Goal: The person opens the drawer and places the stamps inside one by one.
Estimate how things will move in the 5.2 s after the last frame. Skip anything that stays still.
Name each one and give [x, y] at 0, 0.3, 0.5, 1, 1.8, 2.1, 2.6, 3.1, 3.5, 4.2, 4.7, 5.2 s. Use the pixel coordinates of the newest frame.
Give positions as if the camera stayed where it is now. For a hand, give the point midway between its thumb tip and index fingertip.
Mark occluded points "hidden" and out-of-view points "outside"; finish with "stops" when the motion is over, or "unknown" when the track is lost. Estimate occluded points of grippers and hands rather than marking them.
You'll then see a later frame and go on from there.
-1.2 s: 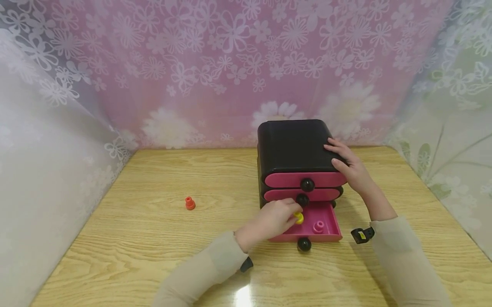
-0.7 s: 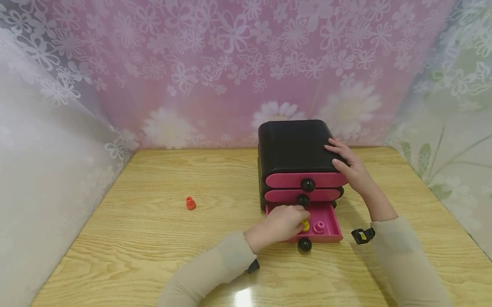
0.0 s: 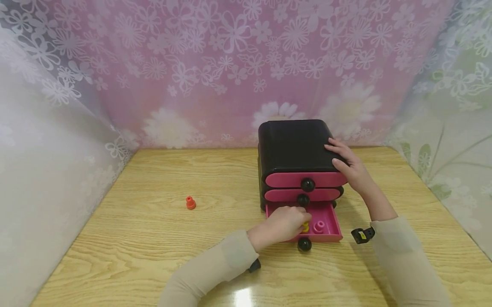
red stamp: [191, 203] [191, 203] [191, 203] [191, 203] [191, 203] [191, 203] [192, 203] [195, 205] [209, 203] [247, 206] [273, 212] [285, 219]
left hand: [307, 226] [308, 227] [307, 226] [300, 219] [237, 205] [213, 200] [196, 203] [201, 203] [215, 202] [252, 206] [277, 211] [288, 217]

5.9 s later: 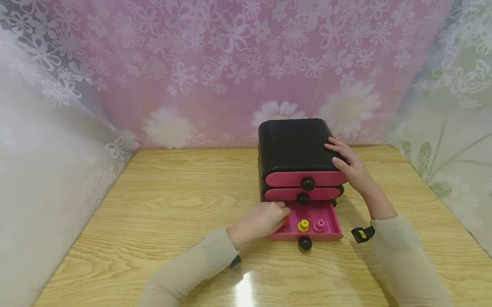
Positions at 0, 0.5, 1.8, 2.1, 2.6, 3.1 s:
pink bottom drawer with black knob: [304, 227] [304, 227] [307, 224] [307, 219] [308, 210] [311, 206]
left hand: [290, 219] [309, 232] [313, 248] [310, 239] [306, 223] [309, 220]

